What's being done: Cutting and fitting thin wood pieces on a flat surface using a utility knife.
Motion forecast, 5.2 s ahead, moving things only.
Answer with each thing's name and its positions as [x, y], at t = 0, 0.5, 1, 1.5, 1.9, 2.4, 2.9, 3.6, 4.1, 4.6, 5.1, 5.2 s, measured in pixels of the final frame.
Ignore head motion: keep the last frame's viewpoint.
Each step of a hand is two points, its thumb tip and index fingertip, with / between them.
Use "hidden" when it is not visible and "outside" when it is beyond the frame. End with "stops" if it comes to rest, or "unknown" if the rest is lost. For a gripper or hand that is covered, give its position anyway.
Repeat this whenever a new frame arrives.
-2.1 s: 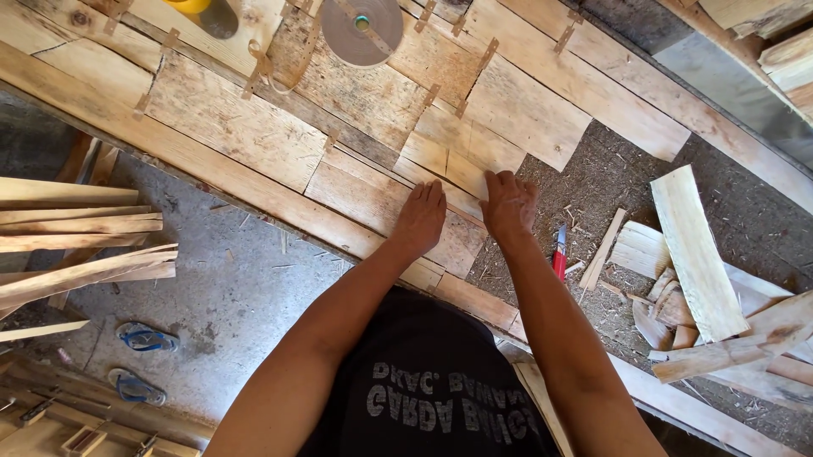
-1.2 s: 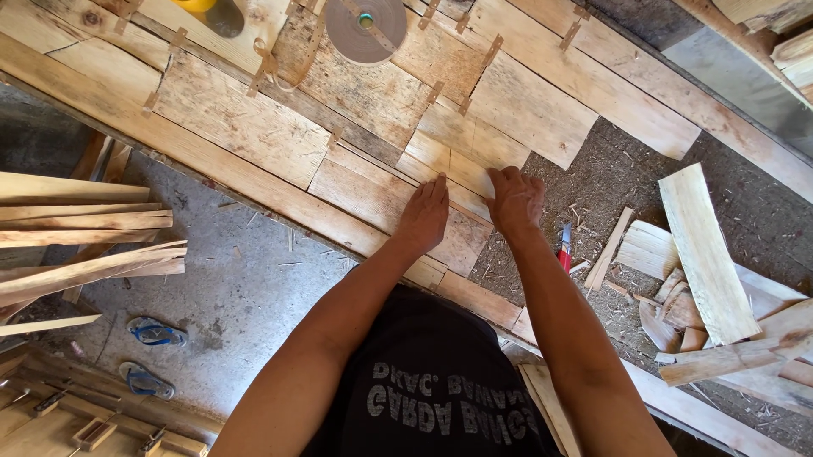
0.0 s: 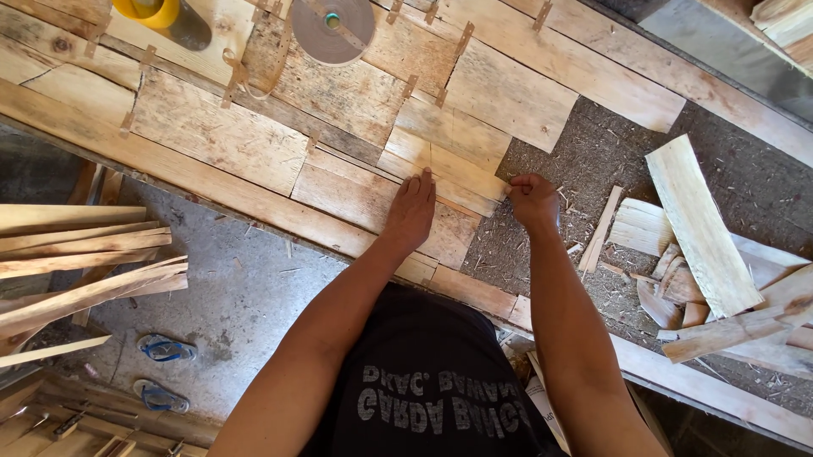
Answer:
red utility knife: [553, 234] [553, 234] [553, 234] [553, 234] [553, 234] [553, 234] [553, 234] [552, 245] [457, 169] [405, 150] stops
narrow pale veneer piece: [442, 171] [442, 171] [442, 172] [442, 172] [441, 173] [442, 172] [412, 165] stops
left hand: [423, 208]/[429, 180] [422, 209]/[428, 179] [422, 210]/[429, 179] [425, 210]/[429, 179] [426, 207]/[430, 176] [430, 206]/[433, 174] [438, 201]/[447, 169] [442, 202]/[445, 173] [439, 207]/[445, 176] stops
right hand: [506, 190]/[513, 186] [487, 203]/[506, 180] [489, 201]/[504, 180] [488, 202]/[503, 177] [487, 202]/[502, 178] [486, 200]/[500, 178] [490, 204]/[505, 175] [543, 259]/[563, 253] [470, 180]/[467, 169] [436, 172]/[416, 144] [437, 165]/[416, 143] [438, 165]/[417, 143]

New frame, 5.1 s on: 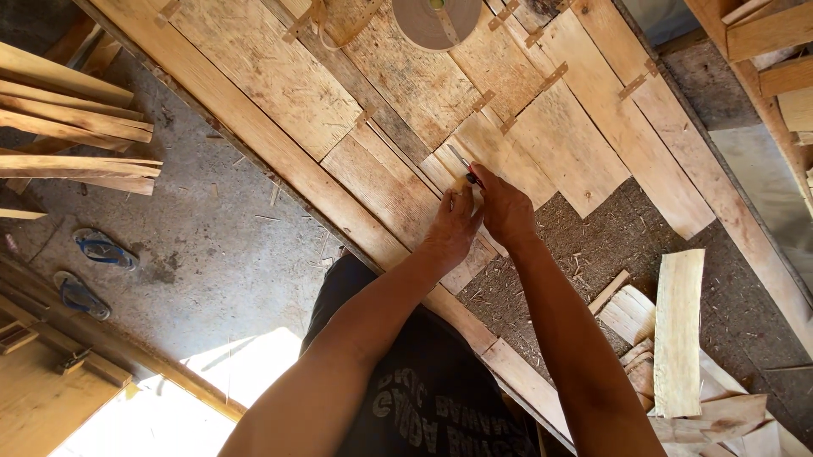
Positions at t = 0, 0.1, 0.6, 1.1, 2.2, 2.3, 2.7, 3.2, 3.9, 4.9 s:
red utility knife: [471, 171] [470, 172] [467, 172] [467, 171] [474, 177] [476, 178] [473, 179] [475, 178] [479, 180] [505, 202]
right hand: [485, 192]/[476, 164] [485, 192]/[475, 164] [481, 192]/[470, 161] [475, 193]/[467, 159] [480, 199]/[471, 166] [480, 200]/[472, 165] [473, 197]/[476, 168] [479, 197]/[476, 167] [489, 197]/[480, 171] [512, 214]/[502, 195]

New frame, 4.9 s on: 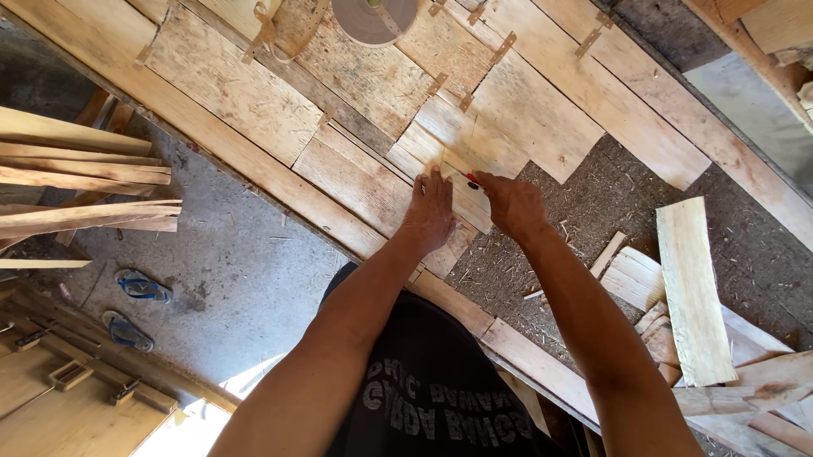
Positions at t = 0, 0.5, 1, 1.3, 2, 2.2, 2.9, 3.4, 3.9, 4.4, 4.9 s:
red utility knife: [471, 179] [486, 192] [502, 204] [517, 214] [573, 254] [587, 266] [592, 270] stops
long veneer offcut strip: hidden hidden hidden hidden hidden hidden [459, 174] [530, 190] [606, 208] stops
short veneer offcut strip: hidden hidden hidden hidden hidden hidden hidden hidden [435, 136] [412, 134] [569, 186]
right hand: [487, 191]/[474, 174] [501, 205]/[487, 187] [521, 216]/[503, 200] [542, 229]/[518, 212] [583, 264]/[572, 245] [590, 280]/[585, 267] [471, 180]/[477, 185] [555, 183]/[559, 190] [440, 147]/[441, 135] [426, 147]/[429, 141] [553, 197]/[577, 190]

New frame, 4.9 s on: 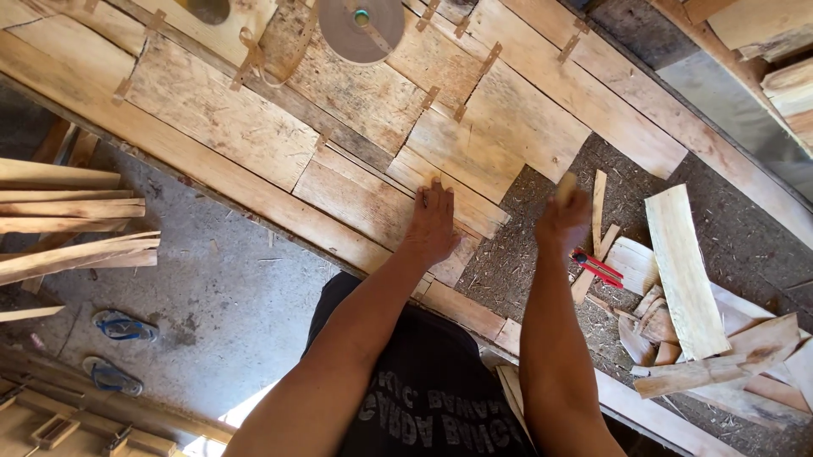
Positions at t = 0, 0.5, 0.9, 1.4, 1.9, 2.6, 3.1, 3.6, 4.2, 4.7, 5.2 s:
red utility knife: [593, 267] [593, 267] [593, 267] [593, 267] [593, 267] [581, 259] [560, 217] [436, 170] [431, 167] [442, 176] [451, 185]
short veneer offcut strip: [565, 188] [585, 223] stops
right hand: [550, 199]/[571, 191] [520, 195]/[521, 199] [512, 169]/[513, 180] [510, 174]/[514, 185] [503, 177]/[508, 188] [585, 263]/[593, 256] [560, 230]/[568, 219] [449, 183]/[442, 163] [446, 180]/[442, 161] [466, 195]/[451, 171] [477, 200]/[461, 180]

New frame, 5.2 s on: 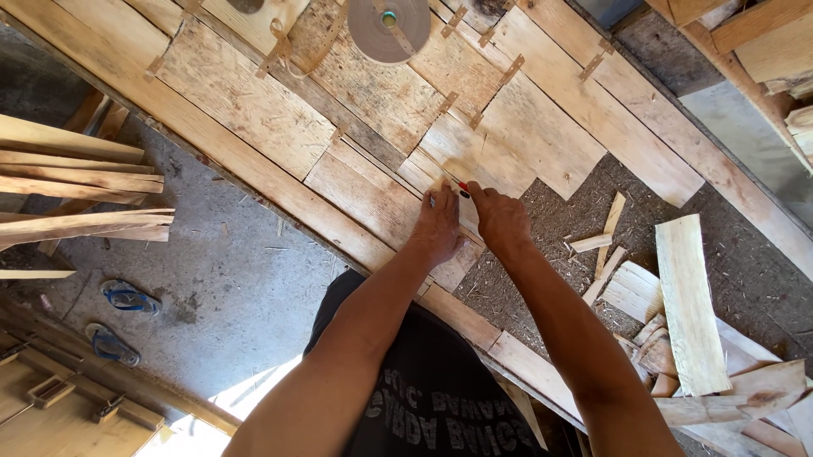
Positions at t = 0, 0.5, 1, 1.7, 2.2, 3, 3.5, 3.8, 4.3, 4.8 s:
red utility knife: [464, 188] [479, 194] [441, 153] [607, 250] [598, 278] [598, 278] [598, 278] [605, 261] [598, 263] [494, 204]
right hand: [488, 207]/[475, 185] [503, 211]/[489, 191] [441, 168]/[451, 157] [589, 250]/[606, 252] [542, 205]/[541, 209] [519, 196]/[521, 205] [576, 227]/[586, 223] [584, 265]/[612, 262] [600, 252]/[604, 244] [494, 212]/[490, 195]

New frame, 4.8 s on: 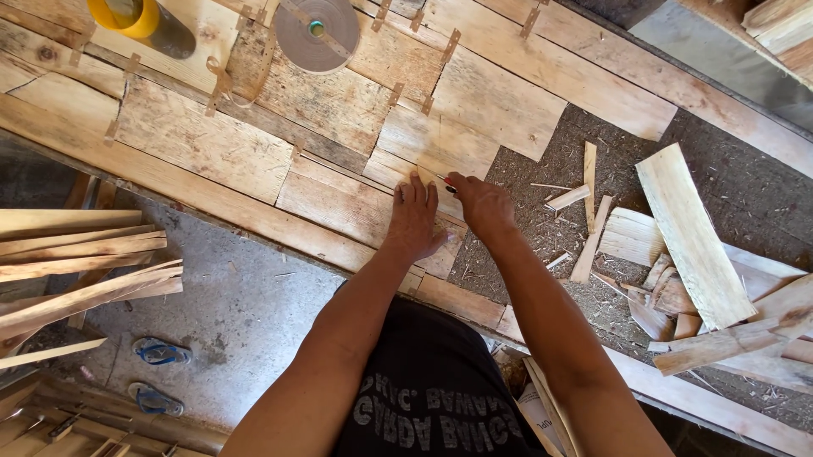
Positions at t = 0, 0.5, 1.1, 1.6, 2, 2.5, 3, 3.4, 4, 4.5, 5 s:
red utility knife: [452, 187] [445, 185] [447, 186] [462, 194] [479, 202] [491, 208] [527, 224] [528, 207] [484, 198] [597, 229] [602, 243]
long thin wood sliver: hidden hidden hidden hidden hidden hidden [461, 187] [461, 187] [519, 195] [579, 178] [579, 178]
right hand: [460, 194]/[454, 178] [462, 195]/[449, 174] [461, 195]/[454, 179] [481, 205]/[465, 189] [498, 215]/[482, 198] [514, 223]/[496, 202] [550, 234]/[524, 219] [521, 208]/[524, 202] [498, 198]/[498, 195] [582, 233]/[604, 237] [498, 176]/[502, 183]

